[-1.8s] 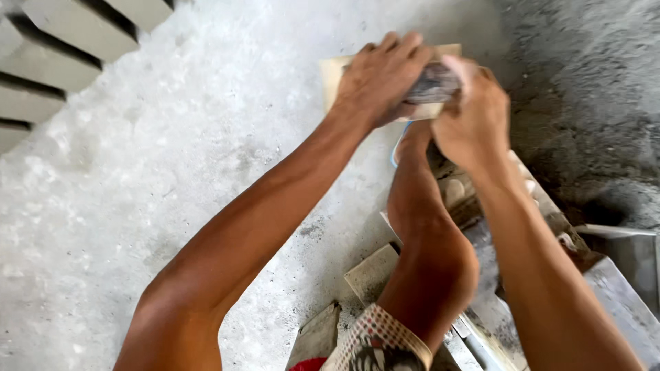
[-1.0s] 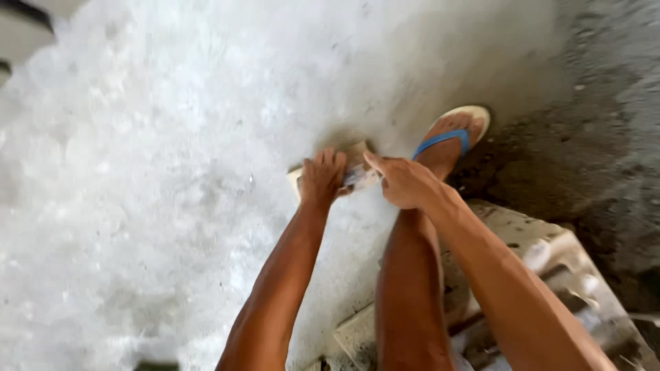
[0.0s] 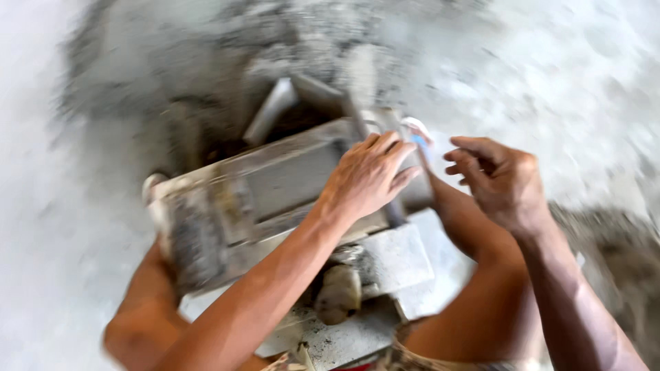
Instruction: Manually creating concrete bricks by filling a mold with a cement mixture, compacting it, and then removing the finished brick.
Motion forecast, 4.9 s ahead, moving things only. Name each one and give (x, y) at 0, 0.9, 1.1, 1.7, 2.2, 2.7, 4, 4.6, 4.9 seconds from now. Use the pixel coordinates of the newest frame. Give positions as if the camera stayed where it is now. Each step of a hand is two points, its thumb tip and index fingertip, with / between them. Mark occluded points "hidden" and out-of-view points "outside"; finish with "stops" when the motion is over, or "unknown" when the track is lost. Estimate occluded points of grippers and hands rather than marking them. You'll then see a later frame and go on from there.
flat metal scraper plate: hidden (523, 351) (489, 347) (632, 294) (452, 151) (366, 151) (323, 163) (317, 121) (357, 160)
left hand: (416, 174)/(411, 154) (630, 313)/(621, 299) (652, 328)/(635, 317) outside/(654, 198) (305, 133)/(301, 106) (236, 187)/(221, 162) (246, 184)/(231, 158) (234, 185)/(224, 157) (231, 189)/(224, 160)
right hand: (458, 156)/(450, 147) (521, 342)/(519, 348) (478, 328)/(469, 327) (599, 300)/(613, 312) (437, 174)/(450, 189) (352, 173)/(371, 177) (323, 160)/(350, 119) (324, 116)/(339, 105) (357, 174)/(377, 166)

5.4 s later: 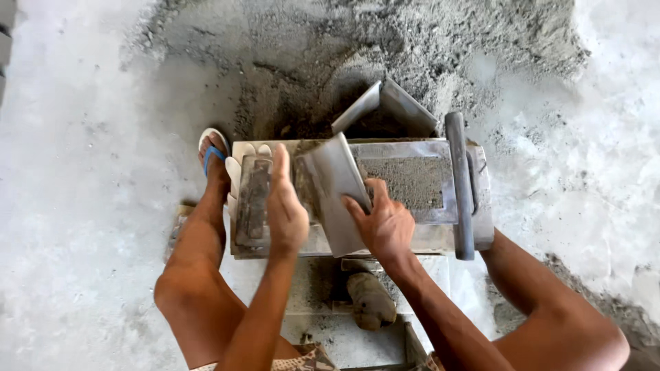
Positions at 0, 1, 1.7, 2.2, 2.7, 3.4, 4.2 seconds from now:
flat metal scraper plate: (336, 194) (464, 169) (397, 173) outside outside hidden hidden
dark press lid with handle: (255, 202) (255, 202) (255, 202) hidden hidden (257, 202) (390, 198)
gray metal pipe: (460, 185) (460, 185) (460, 185) (460, 185) (460, 185) (460, 185) (456, 200)
left hand: (280, 179)/(281, 145) (355, 168)/(350, 143) (339, 123)/(372, 108) outside outside/(650, 311) (271, 197)/(246, 199) (392, 214)/(381, 187)
right hand: (349, 197)/(373, 183) (477, 183)/(484, 184) (409, 196)/(411, 189) outside (621, 330)/(624, 324) (326, 219)/(321, 205) (473, 213)/(465, 216)

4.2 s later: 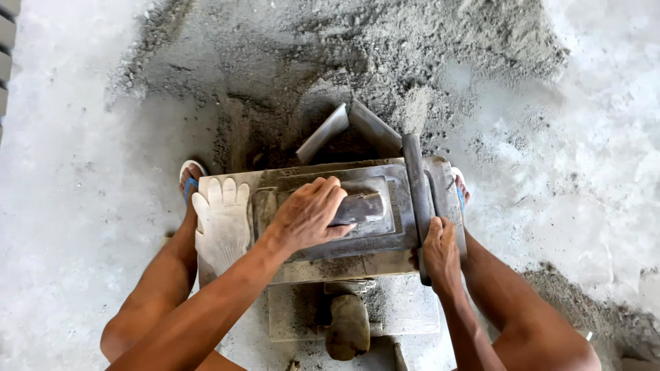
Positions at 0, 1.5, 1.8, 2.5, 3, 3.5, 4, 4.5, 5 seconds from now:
dark press lid with handle: (349, 209) (336, 212) (339, 216) (340, 210) (342, 215) (342, 215) (346, 255) (340, 264) (358, 357)
gray metal pipe: (421, 206) (378, 235) (379, 267) (376, 256) (433, 261) (438, 206) stops
metal brick mold with handles: (349, 211) (349, 211) (349, 211) (349, 211) (349, 211) (349, 220) (350, 260) (342, 265) (357, 354)
left hand: (349, 225)/(337, 199) (335, 239)/(320, 185) (332, 232)/(317, 177) (333, 237)/(318, 183) (299, 186)/(276, 166) (267, 190)/(265, 210) (258, 252)/(269, 272) (294, 184)/(284, 192) (265, 309)/(271, 332)
right hand: (437, 218)/(433, 221) (350, 214)/(359, 233) (346, 209)/(351, 246) (347, 222)/(359, 246) (419, 210)/(411, 240) (433, 214)/(443, 203) (410, 190)/(401, 177) (435, 277)/(419, 275) (449, 306)/(421, 316)

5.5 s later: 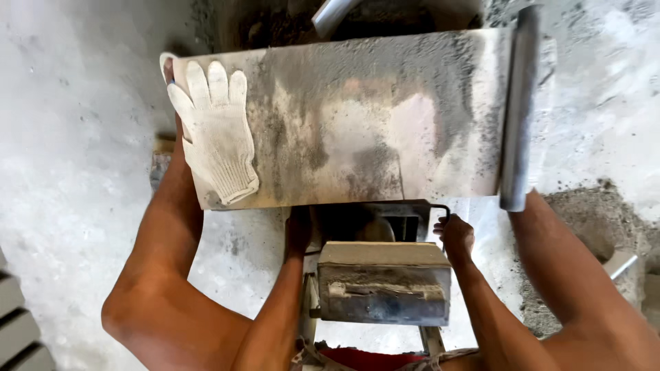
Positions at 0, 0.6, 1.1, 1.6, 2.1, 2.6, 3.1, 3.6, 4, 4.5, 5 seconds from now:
dark press lid with handle: (384, 295) (387, 277) (365, 277) (219, 111) (224, 127) stops
metal brick mold with handles: (369, 224) (364, 201) stops
fresh concrete brick: (384, 258) (384, 258) (384, 258) (384, 258) (384, 258) (378, 264) (346, 219) hidden hidden hidden hidden
left hand: (306, 213)/(306, 213) (380, 307)/(385, 261) (360, 310)/(357, 270) (248, 134)/(216, 131) (259, 197)/(287, 192) (300, 220)/(329, 225) (169, 184)/(260, 191) unknown
right hand: (454, 221)/(449, 226) (408, 310)/(398, 273) (403, 304)/(367, 276) (220, 121)/(195, 115) (494, 206)/(500, 192) (453, 223)/(429, 229) (475, 123)/(447, 124) unknown

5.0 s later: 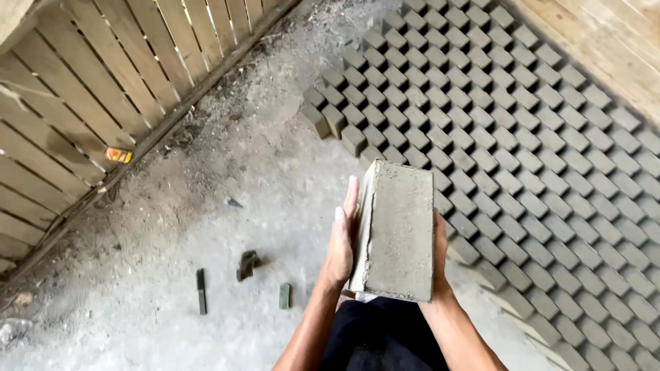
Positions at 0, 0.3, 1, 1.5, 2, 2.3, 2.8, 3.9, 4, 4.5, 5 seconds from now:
fresh concrete brick: (395, 231) (333, 118) (327, 109) (331, 149) (333, 158) (335, 156) (334, 152) hidden hidden hidden hidden
black riveted base plate: hidden hidden hidden (315, 170) (320, 176) (322, 173) (320, 166) outside outside outside outside
left hand: (345, 207)/(358, 178) (287, 84)/(306, 67) (317, 86)/(326, 92) (325, 135)/(330, 135) (324, 149)/(327, 149) (328, 138)/(327, 144) (320, 144)/(323, 140) (402, 339)/(400, 340) outside outside outside
right hand: (429, 208)/(420, 189) (368, 104)/(372, 98) (337, 126)/(345, 134) (341, 158)/(341, 163) (343, 159)/(343, 162) (344, 160)/(344, 162) (330, 158)/(332, 158) outside outside outside outside

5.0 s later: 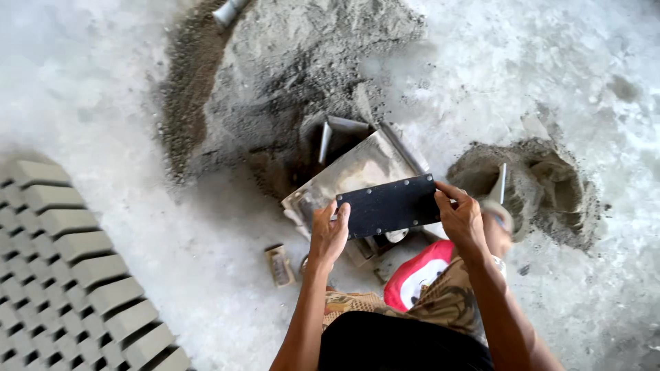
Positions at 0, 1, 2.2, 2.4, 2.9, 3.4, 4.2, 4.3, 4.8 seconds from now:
metal brick mold with handles: (384, 241) (384, 241) (394, 241) (398, 240) (376, 190) stops
black riveted base plate: (388, 206) (365, 182) (365, 185) (365, 185) (365, 185) hidden hidden hidden hidden
metal scoop blade with rolled edge: (325, 142) (325, 142) (325, 142) (325, 142) (325, 142) (325, 142) (294, 122) (301, 129) (308, 151)
metal scoop blade with rolled edge: (349, 126) (349, 126) (349, 126) (349, 126) (349, 126) (349, 126) (326, 90) (327, 104) (346, 127)
left hand: (349, 209)/(337, 204) (350, 189)/(340, 192) (356, 251)/(351, 249) (359, 250)/(358, 251) (330, 208)/(336, 211) (312, 183)/(311, 187) (296, 123)/(291, 123) (302, 131)/(299, 131) (309, 154)/(313, 161)
right hand: (440, 195)/(436, 184) (382, 167)/(383, 161) (423, 213)/(419, 210) (421, 203)/(423, 211) (410, 152)/(403, 158) (393, 135)/(397, 141) (331, 96)/(334, 95) (333, 106)/(335, 104) (349, 130)/(352, 138)

